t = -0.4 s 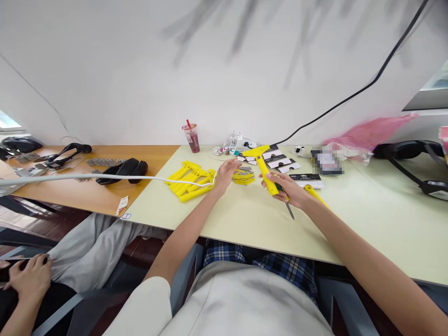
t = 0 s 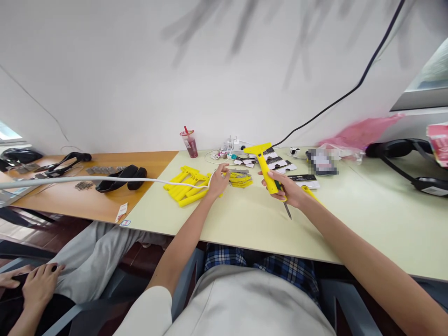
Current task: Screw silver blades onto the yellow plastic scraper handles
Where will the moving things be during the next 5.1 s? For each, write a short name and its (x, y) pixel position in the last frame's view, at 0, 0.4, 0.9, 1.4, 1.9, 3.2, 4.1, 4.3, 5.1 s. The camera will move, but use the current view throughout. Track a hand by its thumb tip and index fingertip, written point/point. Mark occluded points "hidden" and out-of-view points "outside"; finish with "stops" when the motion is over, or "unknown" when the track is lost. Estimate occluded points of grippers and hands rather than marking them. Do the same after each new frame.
yellow plastic scraper handle: (266, 171) (267, 179) (264, 178) (265, 180) (264, 180) (283, 199) (288, 198) stops
left hand: (229, 171)/(230, 165) (238, 170)/(239, 168) (242, 166)/(237, 167) (236, 167)/(236, 170) (239, 167)/(240, 169) (263, 177)/(262, 175) (245, 169)/(244, 168) (239, 175)/(238, 174) (245, 176)/(246, 177)
right hand: (266, 173)/(262, 177) (265, 173)/(265, 180) (264, 175)/(262, 181) (265, 176)/(262, 181) (265, 177)/(260, 183) (261, 176)/(264, 185) (263, 176)/(269, 184) (263, 177)/(271, 185) (260, 179)/(269, 188)

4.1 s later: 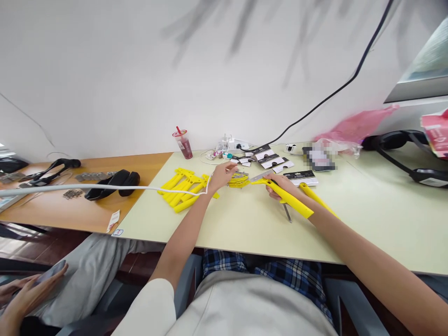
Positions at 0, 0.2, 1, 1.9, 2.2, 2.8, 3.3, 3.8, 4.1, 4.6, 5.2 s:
left hand: (241, 168)/(240, 168) (235, 175)/(234, 174) (241, 176)/(242, 177) (235, 174)/(237, 175) (229, 171)/(232, 171) (235, 174)/(235, 174) (238, 175)/(235, 176) (239, 175)/(235, 174) stops

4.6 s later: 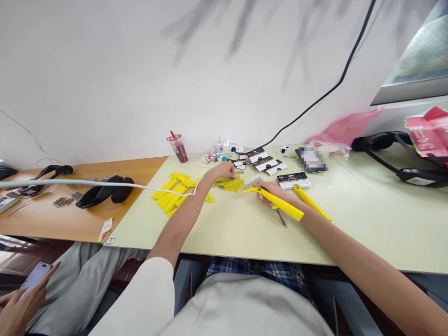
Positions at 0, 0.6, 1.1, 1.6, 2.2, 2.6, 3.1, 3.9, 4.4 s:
yellow plastic scraper handle: (278, 202) (277, 202) (280, 202) (283, 197) (283, 192) (283, 197) (280, 203) (274, 205) (272, 209)
green and yellow screwdriver: (276, 208) (275, 207) (275, 208) (275, 200) (275, 194) (274, 199) (273, 207) (270, 210) (268, 211)
silver scraper blade: (251, 184) (250, 185) (254, 182) (258, 180) (259, 177) (259, 179) (255, 182) (249, 186) (254, 184)
yellow plastic clamp plate: hidden hidden hidden hidden (230, 175) (226, 175) (228, 173) (245, 181) (249, 183)
left hand: (234, 179)/(231, 177) (233, 178)/(234, 177) (242, 184)/(239, 184) (230, 185)/(231, 180) (227, 182)/(233, 178) (225, 176)/(224, 174) (228, 172)/(223, 169) (242, 177)/(245, 179) (246, 179)/(250, 182)
right hand: (251, 183)/(255, 189) (250, 183)/(255, 190) (254, 181)/(257, 188) (256, 179)/(265, 195) (258, 175)/(267, 191) (256, 178)/(266, 193) (253, 181)/(262, 191) (249, 183)/(255, 197) (248, 186)/(253, 198)

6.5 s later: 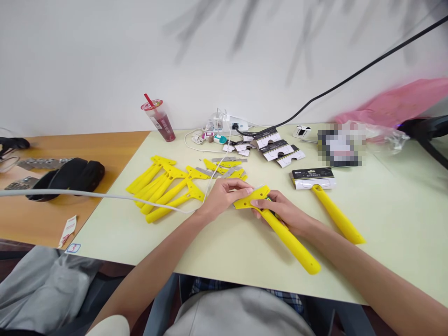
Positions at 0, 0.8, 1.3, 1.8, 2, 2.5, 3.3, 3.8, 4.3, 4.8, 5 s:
yellow plastic scraper handle: (285, 234) (277, 237) (272, 237) (270, 229) (269, 230) (271, 229) (274, 219) (272, 225) stops
green and yellow screwdriver: (282, 230) (281, 228) (278, 228) (280, 224) (279, 224) (279, 225) (282, 217) stops
silver scraper blade: (254, 191) (258, 191) (257, 190) (256, 184) (255, 184) (255, 185) (260, 177) (257, 182) (256, 182) (258, 180) (260, 180)
yellow plastic clamp plate: (253, 197) (255, 198) (255, 197) (259, 190) (258, 191) (259, 190) (260, 182) (258, 187) (258, 187) (259, 184) (260, 183)
left hand: (257, 191)/(255, 193) (259, 189)/(261, 192) (260, 188)/(262, 191) (257, 186)/(254, 185) (257, 189)/(255, 185) (257, 189)/(255, 183) (237, 190)/(237, 191) (253, 190)/(248, 188) (254, 191)/(243, 183) (252, 186)/(247, 187) (251, 187)/(248, 184)
right hand: (248, 203)/(256, 212) (245, 206)/(255, 215) (244, 207)/(253, 214) (249, 197)/(254, 206) (248, 197)/(253, 206) (253, 190)/(253, 207) (255, 185)/(258, 193) (250, 193)/(255, 202) (249, 193)/(254, 203) (251, 189)/(254, 200) (250, 188)/(254, 200)

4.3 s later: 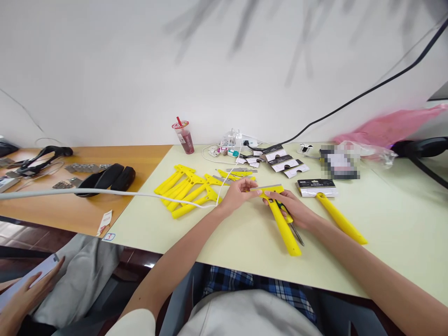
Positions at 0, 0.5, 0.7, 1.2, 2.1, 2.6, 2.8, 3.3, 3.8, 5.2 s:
yellow plastic scraper handle: (282, 222) (281, 222) (281, 221) (279, 214) (281, 218) (282, 223) (282, 232) (284, 237) (289, 239) (278, 224)
green and yellow screwdriver: (289, 219) (288, 219) (289, 218) (289, 215) (289, 217) (290, 220) (288, 225) (288, 227) (290, 229) (285, 223)
silver scraper blade: (267, 187) (269, 185) (270, 185) (274, 180) (272, 182) (267, 187) (267, 192) hidden hidden (270, 186)
yellow plastic clamp plate: (269, 190) (270, 188) (271, 188) (275, 184) (272, 186) (268, 192) (265, 197) (265, 201) (259, 206) (270, 191)
left hand: (266, 194)/(255, 188) (264, 190)/(259, 191) (263, 191)/(260, 189) (251, 188)/(251, 187) (249, 193)/(250, 195) (251, 179)/(250, 183) (265, 191)/(261, 195) (271, 198)/(266, 196) (272, 202)/(264, 198) (260, 182)/(262, 179)
right hand: (262, 194)/(265, 205) (263, 191)/(265, 203) (263, 190)/(266, 202) (267, 186)/(272, 195) (265, 191)/(269, 198) (262, 198)/(266, 206) (258, 205)/(262, 212) (257, 207)/(261, 215) (257, 212)/(262, 219) (261, 195)/(264, 204)

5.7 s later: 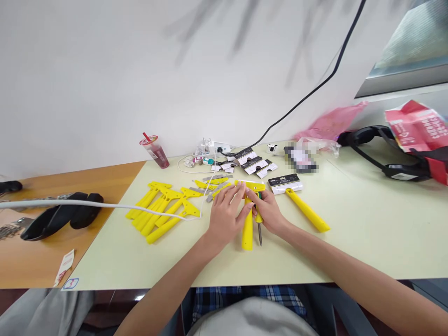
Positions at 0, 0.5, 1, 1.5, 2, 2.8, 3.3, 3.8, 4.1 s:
yellow plastic scraper handle: (249, 219) (248, 216) (248, 213) (245, 208) (225, 199) (199, 196) (201, 195) (203, 198) (203, 198)
green and yellow screwdriver: (259, 218) (263, 217) (268, 215) (273, 216) (268, 215) (235, 168) (226, 170) stops
yellow plastic clamp plate: (252, 187) (251, 183) (253, 180) (251, 178) (230, 174) (203, 175) (207, 176) (210, 178) (211, 177)
left hand: (250, 203)/(249, 184) (251, 200)/(254, 183) (255, 200)/(254, 182) (249, 195)/(254, 181) (235, 183)/(225, 180) (202, 179)/(198, 178) (206, 180)/(202, 177) (209, 181)/(205, 178) (209, 182)/(207, 177)
right hand: (243, 188)/(246, 198) (246, 190)/(251, 197) (249, 192)/(251, 192) (253, 190)/(257, 194) (256, 191)/(251, 183) (224, 159)/(228, 155) (221, 167)/(223, 166) (223, 174)/(223, 171) (221, 172)/(223, 169)

